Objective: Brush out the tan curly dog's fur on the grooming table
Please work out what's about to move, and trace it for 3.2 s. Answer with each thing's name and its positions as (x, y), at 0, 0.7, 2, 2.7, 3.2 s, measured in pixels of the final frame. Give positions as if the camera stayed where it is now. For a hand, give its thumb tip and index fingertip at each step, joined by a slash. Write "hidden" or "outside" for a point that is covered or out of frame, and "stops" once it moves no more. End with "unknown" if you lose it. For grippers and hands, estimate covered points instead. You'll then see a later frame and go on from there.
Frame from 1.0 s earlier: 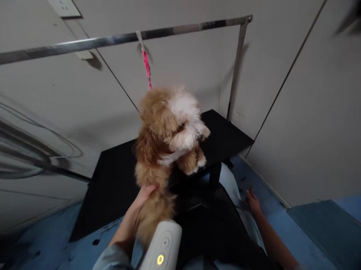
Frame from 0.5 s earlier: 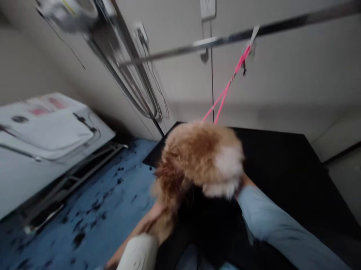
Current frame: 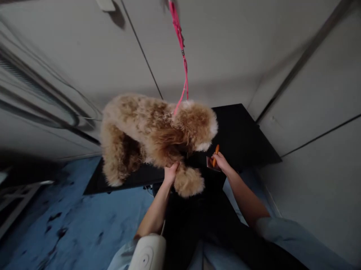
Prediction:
tan curly dog: (155, 135) (180, 132) (199, 127) (199, 135) (193, 136)
slicker brush with orange handle: hidden (183, 144) (213, 152) (207, 191) (205, 194)
left hand: (178, 160)/(175, 158) (191, 161)/(189, 155) (201, 181)/(199, 171) (205, 188)/(202, 180) (198, 190)/(196, 190)

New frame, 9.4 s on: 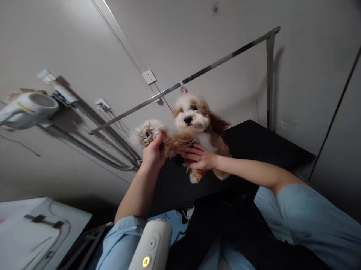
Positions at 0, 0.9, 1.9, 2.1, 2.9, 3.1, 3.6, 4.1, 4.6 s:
tan curly dog: hidden (199, 139) (200, 142) (204, 139) (209, 143) (207, 134) (206, 153) (207, 149) (206, 140)
slicker brush with orange handle: (192, 153) (200, 178) (196, 169) (190, 155) (207, 157) (208, 147) (202, 172) (197, 175) (203, 156)
right hand: (196, 174)/(195, 175) (198, 177)/(199, 178) (191, 173)/(192, 174) (193, 172)/(193, 173) (203, 163)/(203, 165) (201, 165)/(201, 165) (199, 185)/(198, 184) (199, 180)/(199, 179) (201, 177)/(201, 178)

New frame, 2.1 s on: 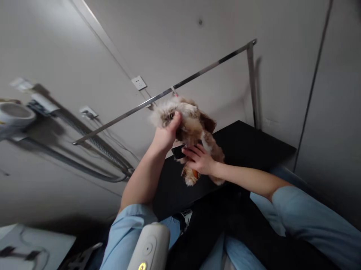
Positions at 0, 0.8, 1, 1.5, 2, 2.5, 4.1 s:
tan curly dog: (197, 139) (203, 142) (200, 134) (201, 152) (201, 148) (199, 140) hidden
slicker brush with orange handle: (185, 157) (202, 157) (202, 148) (198, 173) (193, 176) (198, 157) (206, 181)
left hand: (178, 112)/(177, 112) (222, 103)/(213, 107) (220, 112)/(207, 114) (221, 130)/(208, 123) (209, 125)/(204, 119) (203, 131)/(198, 126) unknown
right hand: (189, 173)/(189, 174) (198, 164)/(198, 166) (197, 166)/(196, 166) (196, 186)/(195, 185) (196, 180)/(196, 180) (198, 178)/(197, 178) (205, 183)/(201, 184)

